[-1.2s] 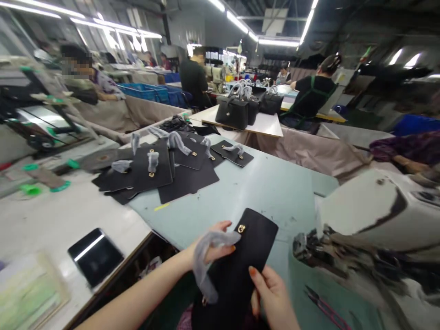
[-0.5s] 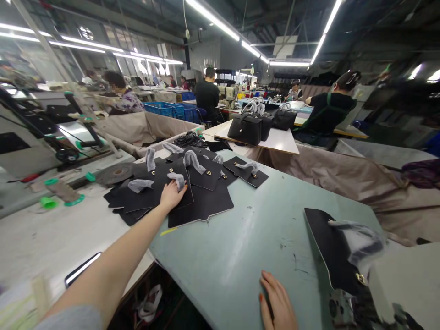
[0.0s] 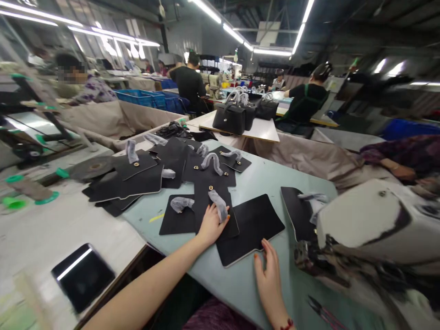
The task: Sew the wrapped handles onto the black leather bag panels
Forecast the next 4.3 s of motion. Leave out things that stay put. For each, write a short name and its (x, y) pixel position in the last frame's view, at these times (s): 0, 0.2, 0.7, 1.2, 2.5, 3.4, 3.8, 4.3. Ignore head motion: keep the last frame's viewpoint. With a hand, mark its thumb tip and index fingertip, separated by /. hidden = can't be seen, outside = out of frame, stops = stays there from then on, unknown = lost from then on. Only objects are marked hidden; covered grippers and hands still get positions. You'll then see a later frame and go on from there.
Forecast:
black leather panel with wrapped handle: (252, 226) (257, 234) (257, 228) (244, 272) (271, 289) (278, 244) (280, 247) (277, 249)
black leather panel with wrapped handle: (214, 209) (218, 210) (208, 207) (206, 212) stops
left hand: (227, 216)/(228, 207) (226, 213)/(228, 208) (213, 217)/(211, 204) (224, 267)/(229, 257) (275, 321)/(288, 324) (293, 241)/(286, 234) (299, 240)/(292, 231) (288, 251)/(284, 251)
right hand: (259, 256)/(262, 242) (271, 264)/(274, 256) (258, 225)/(264, 239) outside/(231, 315) outside (310, 267)/(293, 273) stops

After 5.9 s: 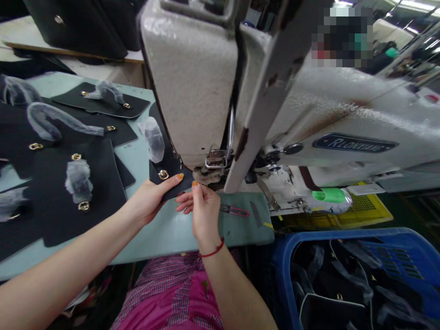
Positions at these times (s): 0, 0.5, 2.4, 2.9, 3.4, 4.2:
black leather panel with wrapped handle: (165, 160) (141, 179) (127, 206) (127, 206) (149, 201) (125, 209)
pink thread snips: (235, 210) (235, 210) (192, 189) (227, 222) (231, 220) (239, 217)
left hand: (183, 180)/(183, 178) (189, 194)/(185, 189) (112, 75)/(117, 107) unknown
right hand: (196, 183)/(183, 199) (201, 186)/(199, 208) (191, 193)/(191, 194) (221, 227)/(219, 220) (213, 199)/(208, 207) (203, 201)/(211, 218)

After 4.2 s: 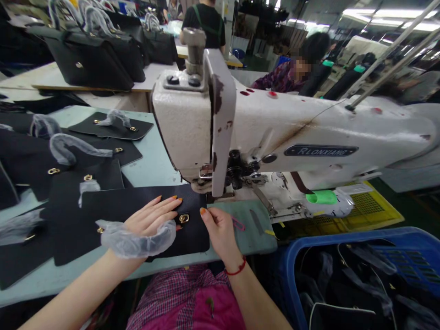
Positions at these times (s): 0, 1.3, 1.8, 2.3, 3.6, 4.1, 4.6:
black leather panel with wrapped handle: (131, 223) (141, 209) (140, 211) (136, 205) (161, 194) (135, 200) (134, 202)
left hand: (172, 223)/(177, 215) (175, 204)/(176, 189) (175, 206)/(175, 190) (171, 204)/(176, 197) (170, 190)/(161, 196) (195, 196)/(183, 212) (196, 199)/(188, 215)
right hand: (203, 210)/(211, 226) (200, 220)/(196, 234) (200, 220)/(195, 234) (201, 220)/(200, 238) (199, 194)/(202, 215) (201, 197)/(197, 214) (200, 198)/(202, 212)

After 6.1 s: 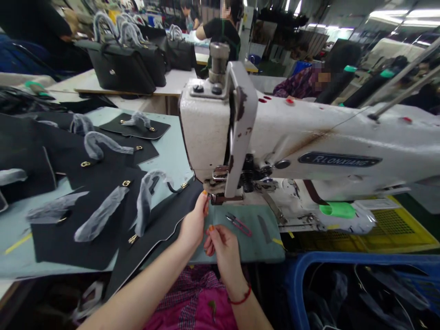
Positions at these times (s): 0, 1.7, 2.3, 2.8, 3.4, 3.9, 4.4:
black leather panel with wrapped handle: (158, 234) (165, 248) (209, 254) (198, 258) (195, 263) (196, 254) (195, 245)
left hand: (205, 194)/(211, 203) (207, 191)/(206, 182) (197, 190)/(201, 188) (197, 222)/(200, 217) (199, 222)/(196, 221) (200, 217)/(199, 216) (201, 202)/(199, 203)
right hand: (212, 226)/(206, 237) (202, 199)/(204, 218) (210, 208)/(222, 223) (208, 243)/(206, 250) (210, 245)/(208, 261) (209, 237)/(211, 256) (209, 219)/(209, 234)

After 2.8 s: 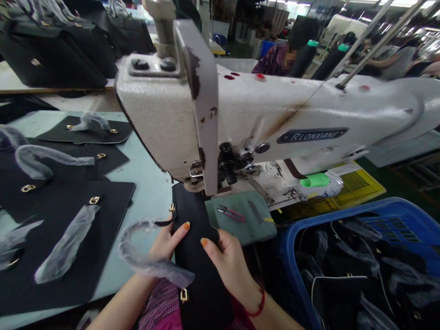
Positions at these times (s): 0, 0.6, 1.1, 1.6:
black leather panel with wrapped handle: (196, 257) (194, 262) (193, 253) (190, 245)
left hand: (188, 221)/(191, 216) (190, 222)/(188, 220) (190, 216)/(190, 215) (188, 201)/(187, 202)
right hand: (203, 240)/(203, 247) (205, 241)/(207, 256) (204, 234)/(209, 251) (199, 216)/(203, 231)

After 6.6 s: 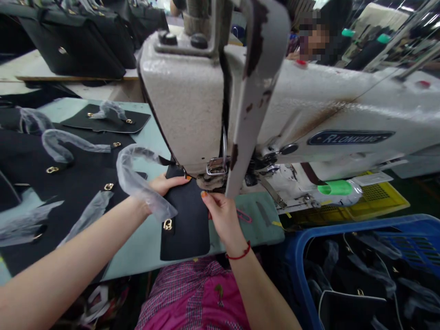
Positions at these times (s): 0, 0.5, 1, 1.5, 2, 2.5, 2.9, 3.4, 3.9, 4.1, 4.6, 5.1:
black leather panel with wrapped handle: (184, 211) (189, 208) (190, 208) (191, 215) (190, 213) (188, 211) (190, 203) (192, 197) (190, 201) (193, 200) (193, 201) (192, 197)
left hand: (191, 178)/(193, 174) (191, 182)/(190, 176) (191, 184)/(194, 180) (190, 191)/(192, 190) (190, 188)/(193, 186) (189, 186)/(192, 182) (189, 186)/(195, 181) (195, 195)/(194, 188) (199, 198)/(195, 190) (201, 199)/(198, 193) (201, 197)/(198, 192) (194, 184)/(196, 178)
right hand: (204, 193)/(208, 212) (206, 193)/(215, 210) (205, 193)/(213, 211) (203, 198)/(203, 213) (203, 196)/(205, 212) (203, 192)/(213, 208) (204, 197)/(212, 214) (217, 193)/(220, 206) (219, 190)/(223, 200) (219, 190)/(223, 200) (219, 190)/(222, 200) (215, 193)/(213, 204)

